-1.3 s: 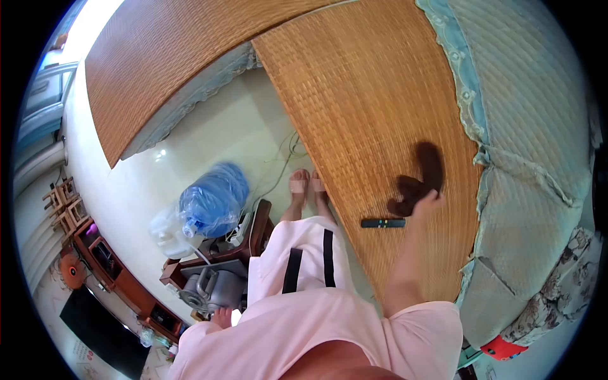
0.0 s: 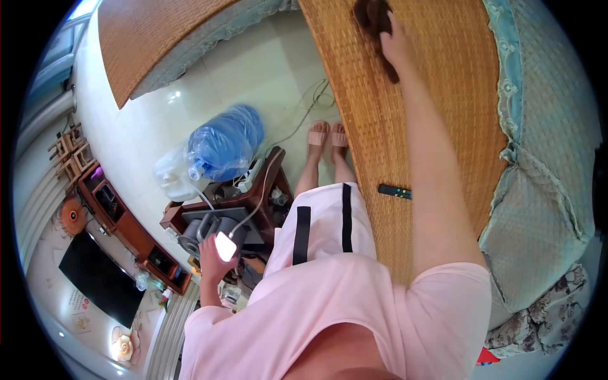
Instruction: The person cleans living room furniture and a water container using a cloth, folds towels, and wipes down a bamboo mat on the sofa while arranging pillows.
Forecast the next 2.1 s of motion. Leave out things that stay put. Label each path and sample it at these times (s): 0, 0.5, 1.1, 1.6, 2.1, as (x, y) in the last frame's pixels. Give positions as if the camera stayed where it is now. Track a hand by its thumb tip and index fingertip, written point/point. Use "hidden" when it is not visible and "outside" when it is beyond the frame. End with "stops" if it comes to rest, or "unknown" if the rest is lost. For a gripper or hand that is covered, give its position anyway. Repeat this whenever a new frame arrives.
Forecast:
dark brown cloth: (375, 28) (377, 159) (445, 236) (435, 201) (203, 288)
smartphone with lit screen and charging cable: (225, 247) (294, 145) (401, 134) (406, 134) (406, 134)
left hand: (233, 259)/(216, 235) (304, 167)/(298, 130) (415, 139)/(387, 119) (308, 188)/(300, 178) (188, 280)/(194, 266)
right hand: (382, 40)/(383, 25) (398, 167)/(394, 161) (449, 244)/(454, 237) (449, 211)/(451, 194) (220, 306)/(208, 297)

